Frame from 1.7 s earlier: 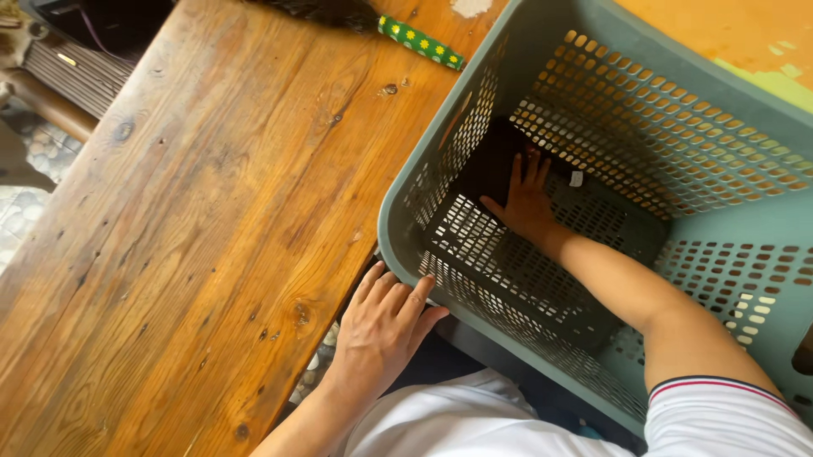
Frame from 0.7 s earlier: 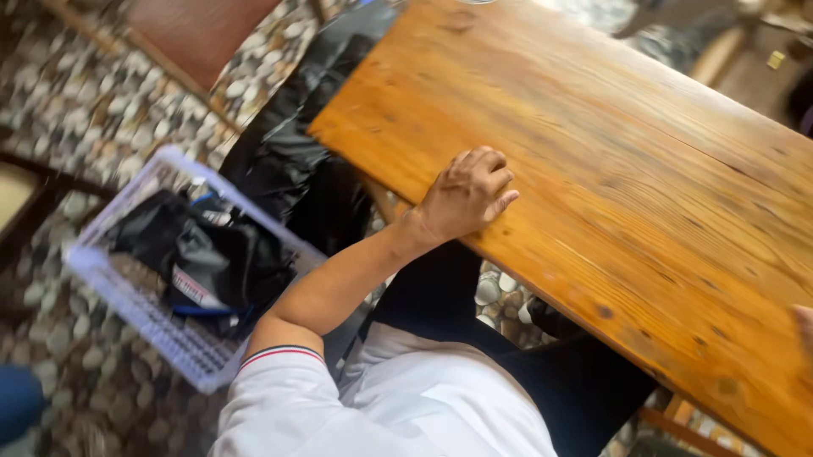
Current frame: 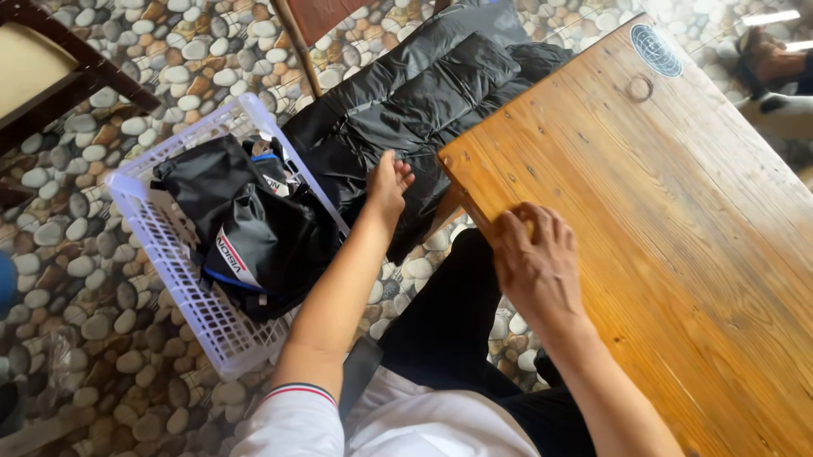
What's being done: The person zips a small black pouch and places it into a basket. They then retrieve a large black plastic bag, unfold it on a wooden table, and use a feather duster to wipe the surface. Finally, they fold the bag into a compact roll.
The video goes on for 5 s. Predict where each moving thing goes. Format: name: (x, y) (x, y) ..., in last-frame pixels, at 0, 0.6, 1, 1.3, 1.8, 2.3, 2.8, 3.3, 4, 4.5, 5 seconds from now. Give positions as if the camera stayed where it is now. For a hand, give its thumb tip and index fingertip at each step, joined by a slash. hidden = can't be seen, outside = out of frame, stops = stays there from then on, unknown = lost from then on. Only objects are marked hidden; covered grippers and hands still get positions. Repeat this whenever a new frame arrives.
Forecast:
large black plastic bag: (400, 121) (376, 132) (376, 121) (344, 109) (221, 163) (398, 95) (802, 259) outside outside outside outside
left hand: (394, 150)/(396, 160) (344, 163)/(358, 176) (364, 133)/(367, 146) (349, 112)/(346, 127) (255, 182)/(246, 172) (232, 172)/(231, 150) (673, 212)/(668, 207) outside (780, 184)/(772, 124) (756, 221)/(718, 173) (774, 222)/(747, 174)
right hand: (494, 245)/(503, 215) (429, 234)/(442, 215) (433, 233)/(441, 213) (416, 241)/(410, 227) (389, 182)/(368, 186) (574, 117)/(571, 112) outside outside outside outside outside

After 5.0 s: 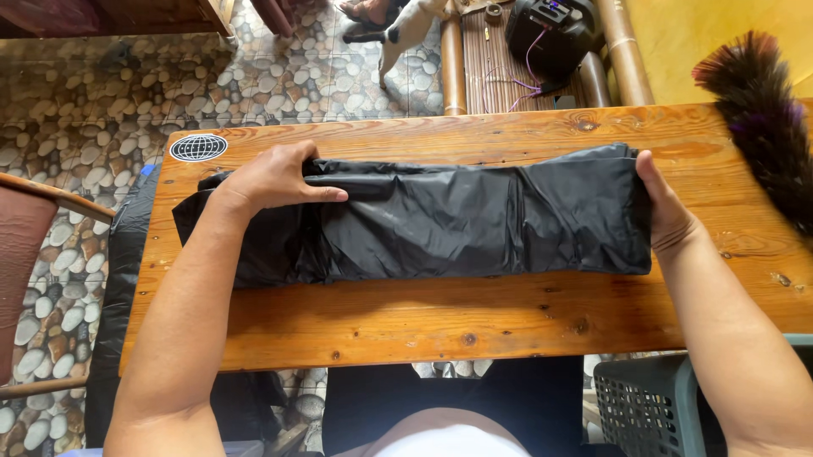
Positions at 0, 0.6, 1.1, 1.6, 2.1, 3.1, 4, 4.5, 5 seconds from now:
large black plastic bag: (419, 222) (433, 197) (430, 207) (442, 206) (440, 200) (469, 211) (480, 209) (458, 206) (463, 218)
left hand: (345, 198)/(311, 178) (337, 229)/(338, 230) (443, 256)/(437, 193) (440, 265)/(456, 208) (383, 256)/(402, 194) (366, 217)/(344, 138) (338, 164)/(338, 154) (351, 143)/(342, 149) (343, 157)/(330, 169)
right hand: (644, 151)/(580, 165) (643, 229)/(633, 194) (618, 220)/(639, 178) (624, 218)/(669, 161) (596, 234)/(577, 185) (656, 182)/(636, 159) (678, 148)/(674, 113) (622, 177)/(637, 154) (629, 204)/(627, 259)

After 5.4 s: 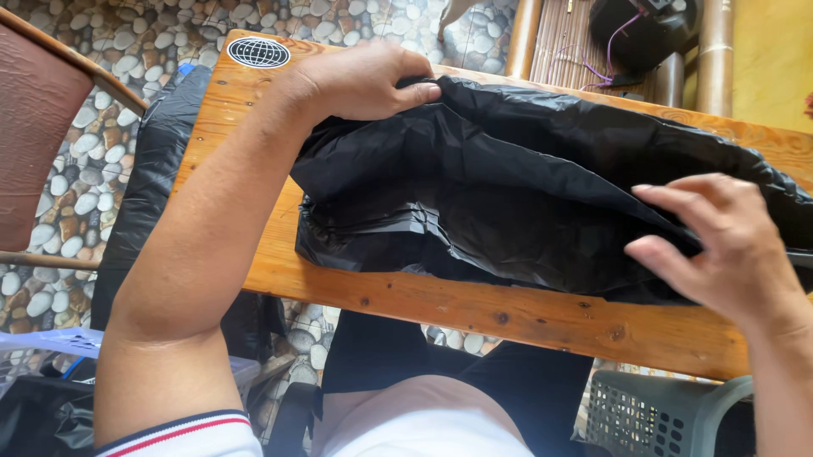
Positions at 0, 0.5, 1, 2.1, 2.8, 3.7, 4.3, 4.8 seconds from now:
large black plastic bag: (533, 190) (525, 200) (524, 194) (546, 171) (534, 187) (519, 190) (533, 177) (548, 178)
feather duster with green dotted handle: (809, 106) (809, 106) (809, 106) (809, 106) (809, 106) (809, 106) (809, 106) (812, 150)
left hand: (437, 92)/(422, 94) (444, 92)/(427, 88) (448, 100)/(439, 77) (439, 147)/(428, 79) (424, 152)/(418, 90) (421, 177)/(420, 121) (408, 174)/(407, 119) (360, 213)/(361, 174)
right hand: (632, 246)/(644, 192) (578, 261)/(586, 270) (569, 252)/(573, 229) (646, 108)/(684, 77) (705, 138)/(714, 126) (693, 200)/(725, 163) (746, 189)/(753, 164) unknown

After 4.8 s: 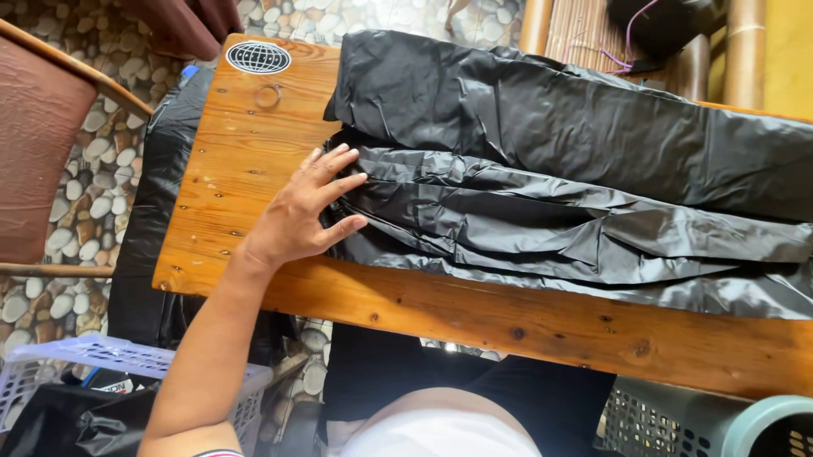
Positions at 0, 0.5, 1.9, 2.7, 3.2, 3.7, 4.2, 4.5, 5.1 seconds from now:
large black plastic bag: (565, 178) (561, 168) (573, 179) (573, 178) (551, 180) (579, 183) (557, 176) (543, 175) (553, 174)
feather duster with green dotted handle: outside outside (519, 178) (476, 169) outside outside outside stops
left hand: (368, 220)/(368, 179) (350, 140)/(382, 91) (391, 119)/(379, 75) (366, 109)/(358, 68) (393, 129)/(374, 85) (436, 107)/(425, 42) (714, 210)/(790, 136) (761, 176)/(790, 126) outside/(791, 95)

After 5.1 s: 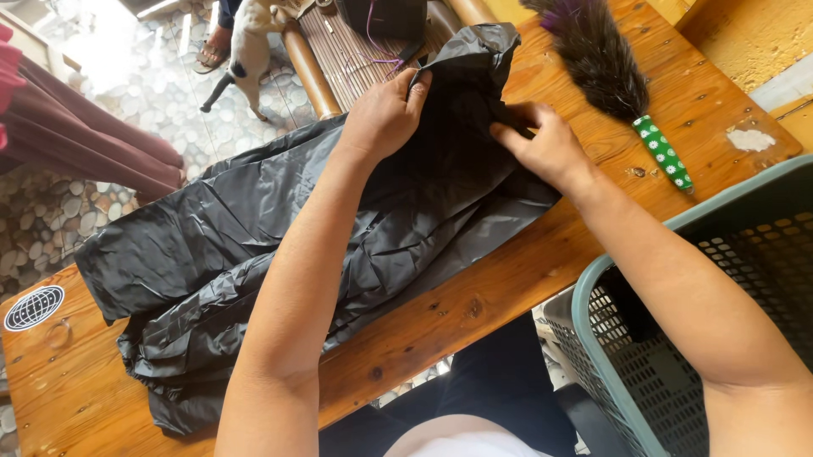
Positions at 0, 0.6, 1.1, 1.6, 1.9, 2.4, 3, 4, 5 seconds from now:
large black plastic bag: (318, 235) (320, 235) (334, 228) (335, 215) (337, 223) (337, 224) (334, 232) (353, 217) (351, 225)
feather duster with green dotted handle: (600, 57) (600, 57) (600, 57) (600, 57) (600, 57) (577, 43) (479, 188) (229, 380) (186, 338)
left hand: (428, 77)/(416, 70) (437, 96)/(431, 83) (439, 143)/(438, 97) (262, 210)/(262, 176) (253, 164)/(243, 173) (246, 152)/(244, 154) (244, 154)/(245, 155) (262, 170)/(259, 166) (202, 321)/(166, 289)
right hand: (495, 128)/(500, 114) (498, 63)/(501, 68) (468, 147)/(432, 92) (486, 108)/(459, 86) (435, 152)/(442, 131) (623, 121)/(653, 107) (547, 311)/(547, 329) (352, 453)/(358, 446) (317, 410)/(337, 412)

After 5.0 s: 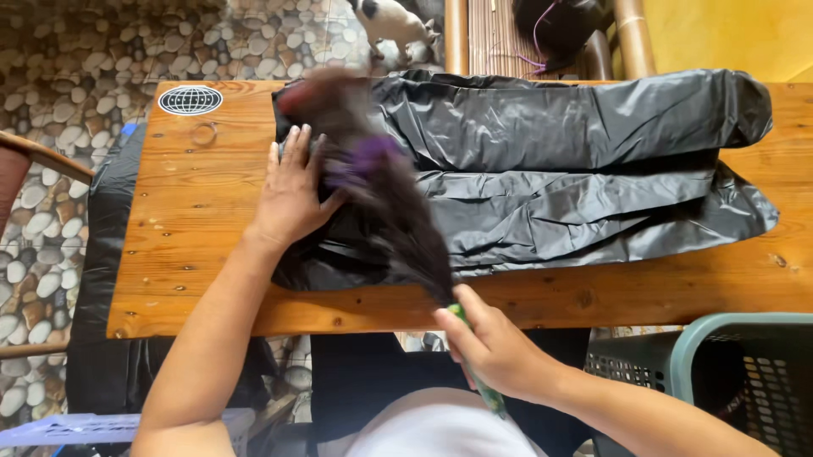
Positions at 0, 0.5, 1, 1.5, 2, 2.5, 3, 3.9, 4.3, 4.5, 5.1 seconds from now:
large black plastic bag: (514, 175) (499, 175) (490, 182) (495, 176) (478, 179) (507, 178) (495, 166) (502, 131) (501, 130) (493, 125) (483, 144)
feather duster with green dotted handle: (381, 188) (373, 187) outside (761, 93) stops
left hand: (346, 189)/(329, 144) (328, 172)/(312, 136) (329, 170)/(312, 134) (416, 106)/(391, 62) (370, 121)/(349, 84) (242, 196)/(281, 164) (253, 224)/(287, 185) (290, 139)/(276, 161) (289, 115)/(281, 135) (287, 105)/(260, 142) (287, 120)/(265, 151)
right hand: (447, 310)/(458, 322) (456, 307)/(457, 298) (812, 212)/outside (677, 95)/(696, 60) (631, 130)/(646, 98) (662, 224)/(672, 151) (668, 241)/(641, 201) (709, 171)/(720, 145) (728, 183)/(728, 151) (738, 146)/(731, 111) (729, 112)/(724, 131)

